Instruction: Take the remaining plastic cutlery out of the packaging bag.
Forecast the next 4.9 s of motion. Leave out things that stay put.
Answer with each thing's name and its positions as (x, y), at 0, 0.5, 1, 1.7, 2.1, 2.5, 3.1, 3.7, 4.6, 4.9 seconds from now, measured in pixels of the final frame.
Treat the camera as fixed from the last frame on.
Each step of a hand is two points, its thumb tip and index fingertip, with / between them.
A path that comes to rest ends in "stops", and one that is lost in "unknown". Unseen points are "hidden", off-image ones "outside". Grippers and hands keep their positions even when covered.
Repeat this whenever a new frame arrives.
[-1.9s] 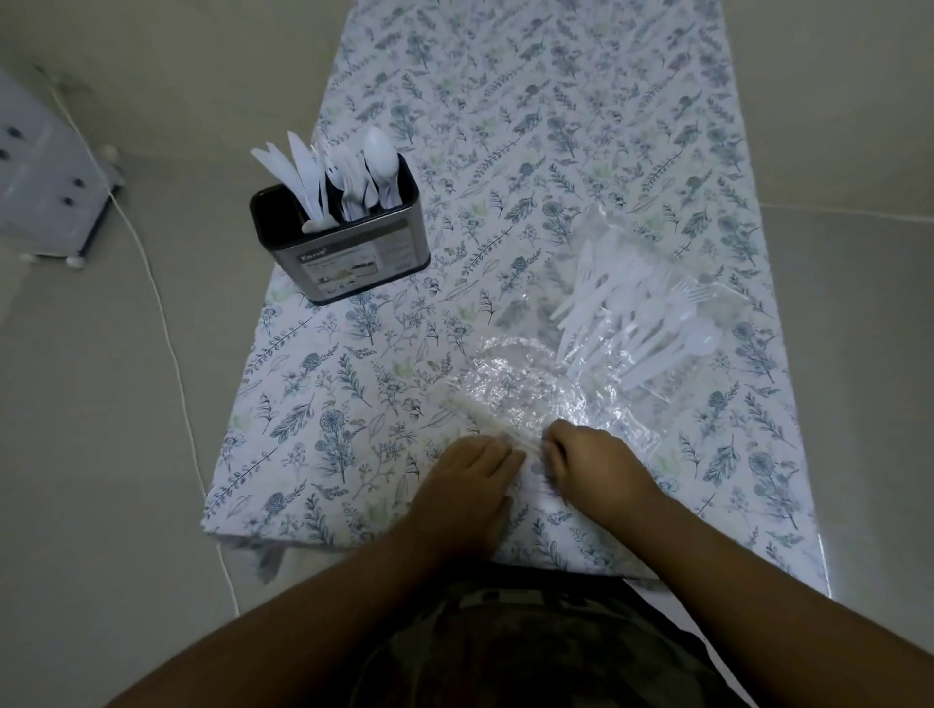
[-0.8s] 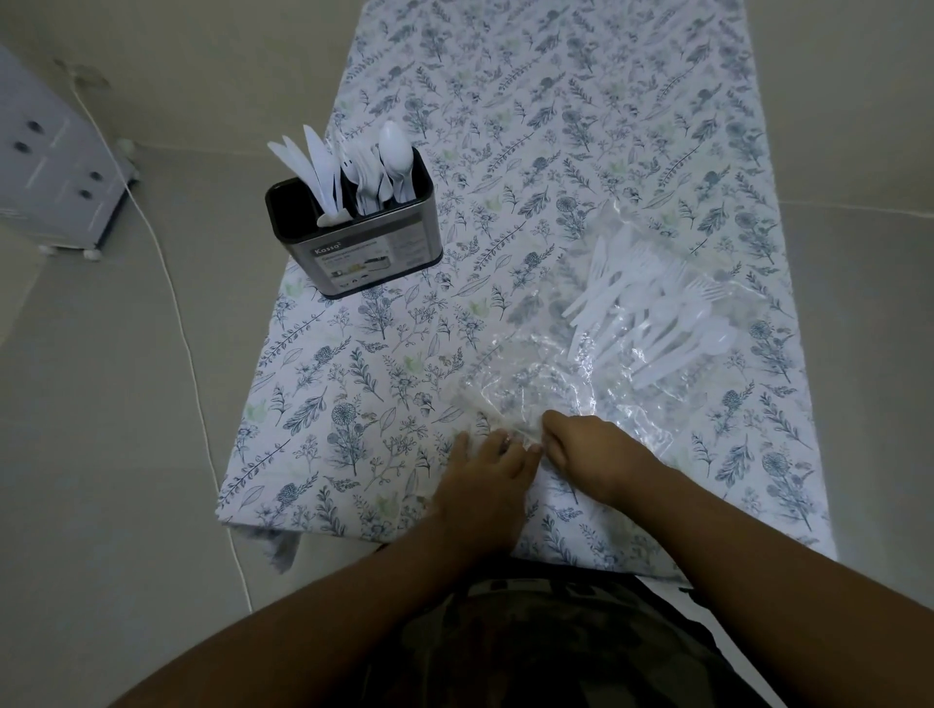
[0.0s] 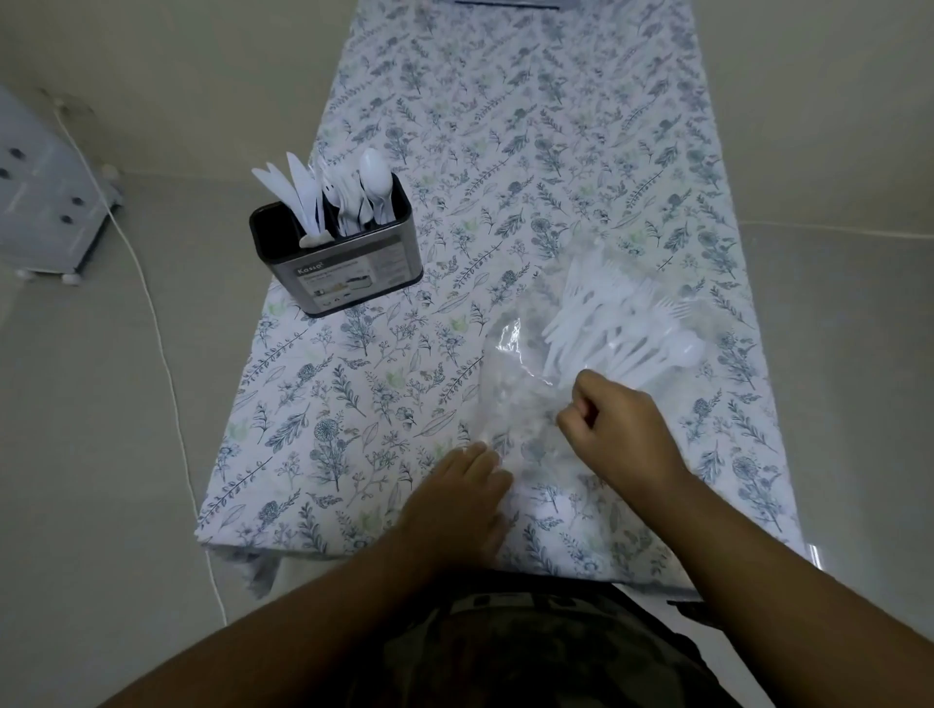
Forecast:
clear plastic packaging bag: (591, 358) (590, 361) (570, 374) (539, 389) (541, 379) (565, 385) (549, 398) (560, 395) (541, 400) (553, 394)
bunch of white plastic forks and spoons: (616, 324) (606, 318) (611, 344) (566, 363) (566, 358) (552, 378) (523, 393) (523, 395) (513, 400) (522, 400)
left hand: (500, 519)/(497, 481) (497, 496)/(511, 456) (474, 469)/(488, 434) (449, 407)/(441, 371) (494, 411)/(479, 372) (478, 418)/(467, 394) (423, 426)/(448, 391) (472, 426)/(459, 395) (424, 399)/(444, 396) (434, 412)/(461, 390)
right hand: (575, 409)/(590, 422) (610, 381)/(625, 384) (529, 417)/(557, 422) (610, 376)/(608, 352) (609, 366)/(612, 359) (601, 367)/(599, 362) (583, 385)/(579, 360) (572, 381)/(558, 374) (497, 402)/(517, 400) (478, 417)/(491, 423)

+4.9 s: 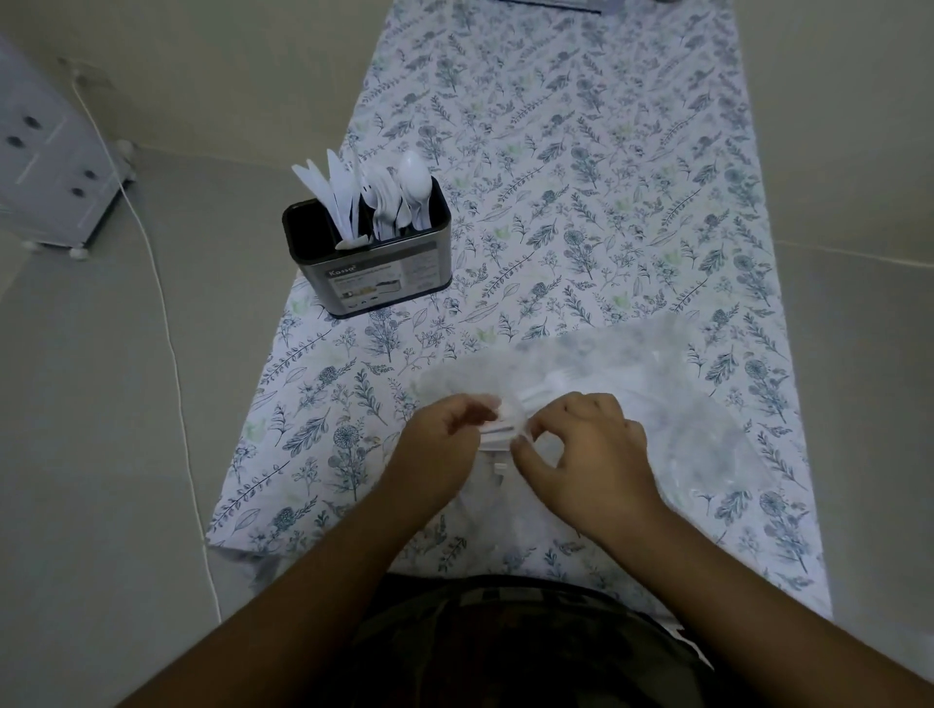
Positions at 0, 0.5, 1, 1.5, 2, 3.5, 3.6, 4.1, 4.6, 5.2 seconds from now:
clear plastic packaging bag: (591, 420) (601, 415) (604, 414) (596, 419) (542, 421) (607, 381) (611, 387) (628, 390) (631, 394) (562, 421)
bunch of white plastic forks and spoons: (552, 420) (565, 421) (571, 418) (541, 428) (473, 436) (396, 422) (395, 411) (415, 394) (423, 384) (423, 384)
bunch of white plastic knives: hidden hidden hidden hidden hidden (595, 342) (595, 342) (595, 342) (595, 342) (577, 367)
left hand: (464, 429)/(493, 408) (521, 463)/(512, 407) (533, 414)/(529, 423) (501, 448)/(496, 432) (448, 459)/(443, 451) (385, 476)/(366, 479) (399, 452)/(378, 453) (449, 440)/(404, 397) (523, 490)/(539, 455) (486, 429)/(503, 432)
right hand: (514, 440)/(524, 445) (530, 427)/(529, 434) (561, 406)/(551, 413) (568, 400)/(552, 417) (516, 398)/(511, 371) (557, 408)/(556, 377) (551, 413)/(553, 384) (537, 421)/(546, 378) (592, 396)/(583, 359) (626, 399)/(620, 354)

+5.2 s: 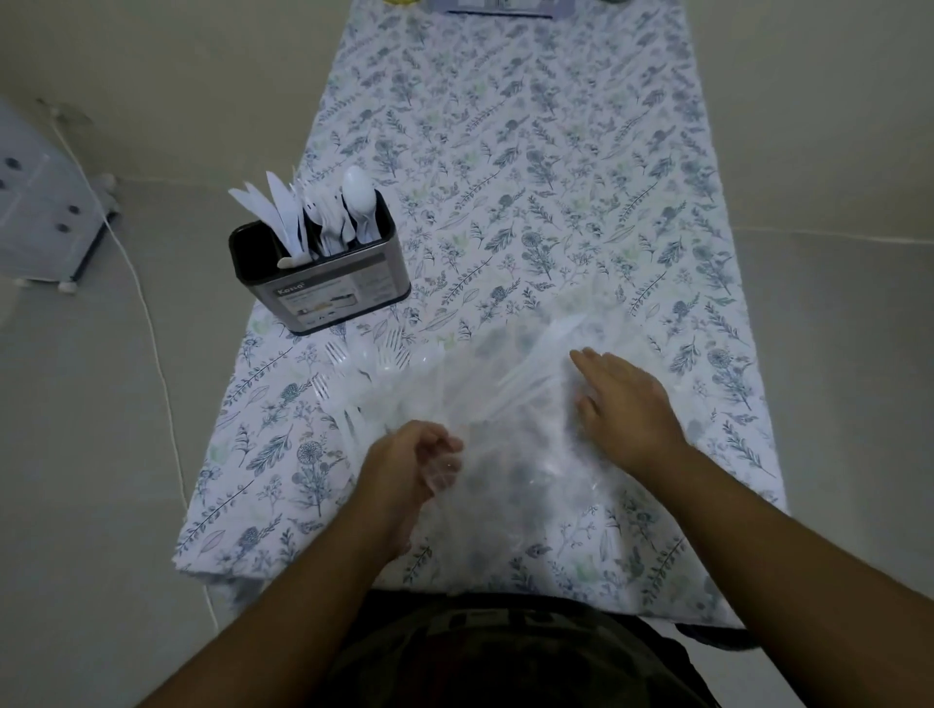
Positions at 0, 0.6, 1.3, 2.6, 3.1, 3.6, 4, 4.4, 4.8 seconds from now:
clear plastic packaging bag: (518, 423) (511, 418) (513, 424) (574, 420) (578, 407) (583, 403) (585, 397) (621, 367) (586, 357)
bunch of white plastic knives: (540, 368) (522, 378) (519, 383) (515, 430) (505, 435) (513, 417) (496, 415) (402, 430) (424, 398)
left hand: (439, 436)/(454, 438) (455, 459)/(435, 411) (376, 415)/(409, 402) (435, 453)/(434, 433) (486, 460)/(488, 421) (492, 436)/(481, 412) (467, 461)/(467, 449) (386, 489)/(377, 505) (426, 459)/(392, 468)
right hand: (584, 397)/(578, 352) (577, 403)/(572, 392) (556, 413)/(553, 408) (595, 398)/(588, 381) (516, 438)/(510, 434) (533, 417)/(524, 416) (541, 411)/(530, 401) (523, 457)/(525, 398) (567, 493)/(534, 476)

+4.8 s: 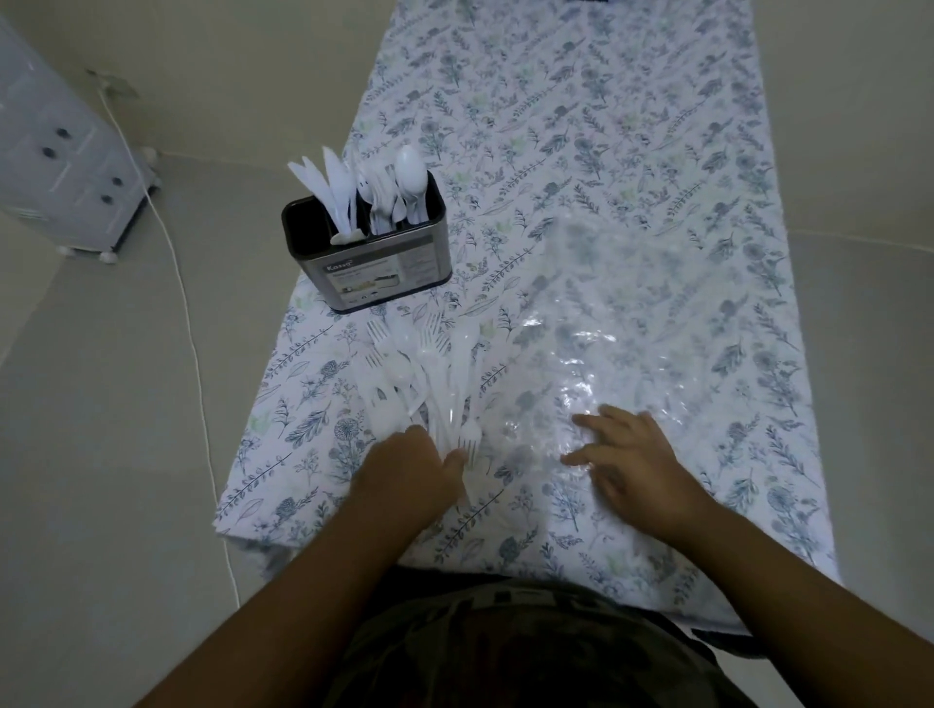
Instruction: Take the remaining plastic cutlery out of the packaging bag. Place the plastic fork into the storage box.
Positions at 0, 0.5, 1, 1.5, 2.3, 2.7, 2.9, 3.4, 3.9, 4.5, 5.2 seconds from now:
clear plastic packaging bag: (628, 350) (609, 350) (622, 350) (624, 346) (625, 349) (620, 350) (621, 348) (622, 351) (628, 370) (573, 360) (569, 352)
left hand: (463, 442)/(427, 449) (561, 526)/(562, 449) (565, 514)/(549, 439) (564, 523)/(548, 440) (570, 524)/(556, 435) (574, 531)/(566, 441) (570, 526)/(563, 444) (578, 528)/(576, 453) (548, 495)/(555, 455) (427, 427)/(400, 382) (456, 424)/(433, 437)
right hand: (600, 486)/(567, 466) (619, 529)/(637, 475) (626, 513)/(662, 461) (645, 520)/(666, 469) (635, 525)/(657, 472) (619, 521)/(637, 466) (623, 516)/(638, 473) (594, 511)/(606, 468) (572, 477)/(572, 474) (499, 479)/(484, 436) (506, 394)/(508, 376)

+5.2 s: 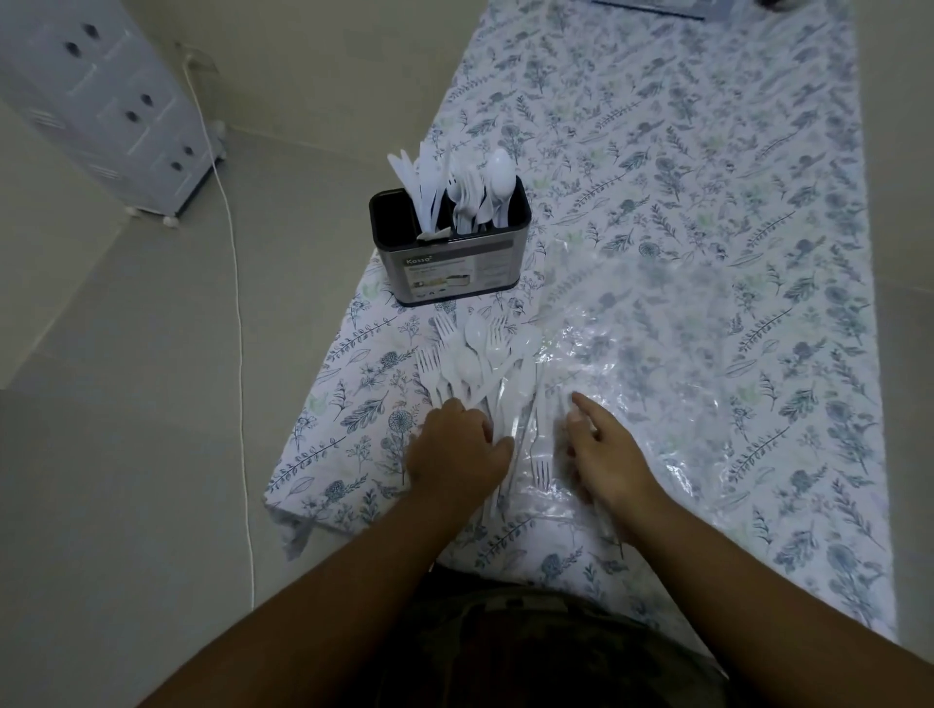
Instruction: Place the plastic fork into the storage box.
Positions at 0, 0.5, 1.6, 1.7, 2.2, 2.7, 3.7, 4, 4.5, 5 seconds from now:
bunch of white plastic knives: (514, 409) (546, 433) (592, 462) (593, 462) (580, 442) (568, 438) (592, 453) (589, 451) (576, 453) (572, 453)
white plastic spoon: hidden hidden hidden hidden hidden hidden hidden hidden (451, 494) (417, 429)
white plastic knife: hidden hidden (521, 412) (522, 412) (555, 424) (542, 434) hidden hidden hidden hidden
left hand: (514, 433)/(489, 442) (547, 428)/(525, 439) (535, 440)/(507, 442) (526, 440)/(506, 453) (565, 456)/(543, 465) (575, 467)/(536, 448) (492, 421)/(461, 374) (540, 448)/(521, 391) (459, 490)/(436, 479) (429, 430)/(411, 428)
right hand: (569, 410)/(569, 392) (536, 421)/(522, 435) (582, 459)/(570, 449) (582, 459)/(569, 449) (558, 426)/(547, 431) (555, 428)/(542, 429) (569, 444)/(559, 439) (565, 448)/(553, 438) (549, 451)/(539, 443) (544, 451)/(533, 443)

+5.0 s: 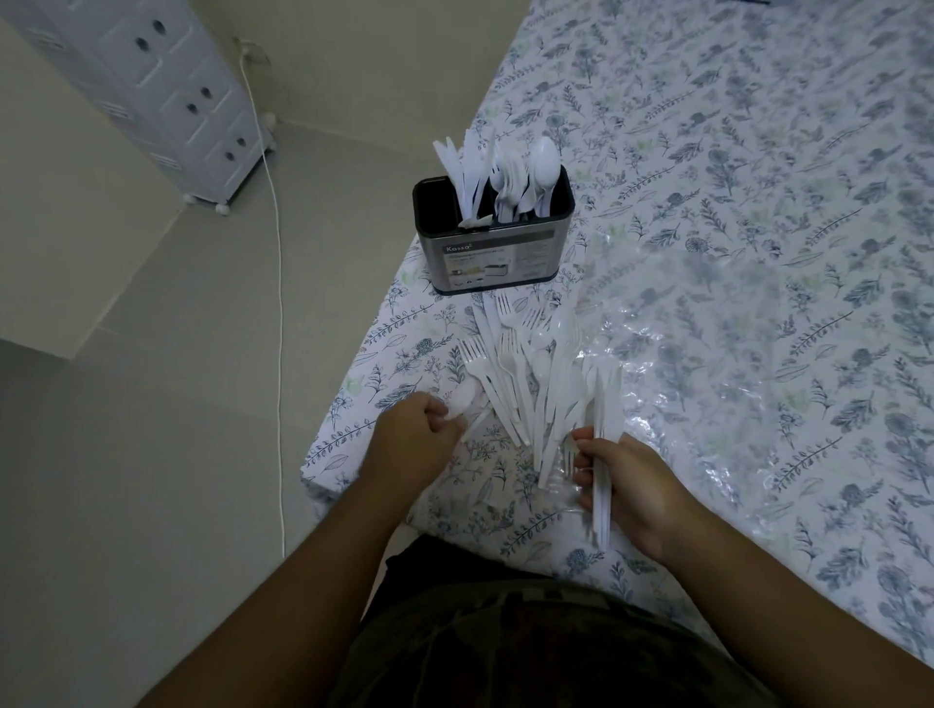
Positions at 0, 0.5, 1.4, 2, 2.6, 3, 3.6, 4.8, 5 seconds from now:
bunch of white plastic forks and spoons: (515, 374) (534, 366) (538, 377) (538, 377) (538, 377) (538, 377) (539, 370) (533, 368) (532, 376)
bunch of white plastic knives: (604, 450) (612, 454) (622, 452) (602, 448) (607, 455) (610, 455) (629, 455) (637, 460) (641, 459)
white plastic knife: (486, 336) (524, 348) (524, 356) (588, 430) hidden hidden hidden hidden hidden
left hand: (461, 416)/(444, 413) (543, 415)/(533, 367) (515, 374)/(497, 382) (577, 434)/(568, 440) (504, 409)/(492, 401) (495, 407)/(489, 427) (570, 440)/(567, 408) (572, 440)/(556, 382) (516, 434)/(476, 374)
right hand: (576, 445)/(565, 436) (584, 447)/(571, 437) (594, 450)/(581, 441) (587, 413)/(573, 418) (584, 433)/(577, 433) (591, 444)/(574, 434) (598, 438)/(594, 425) (610, 448)/(602, 442) (616, 461)/(606, 442)

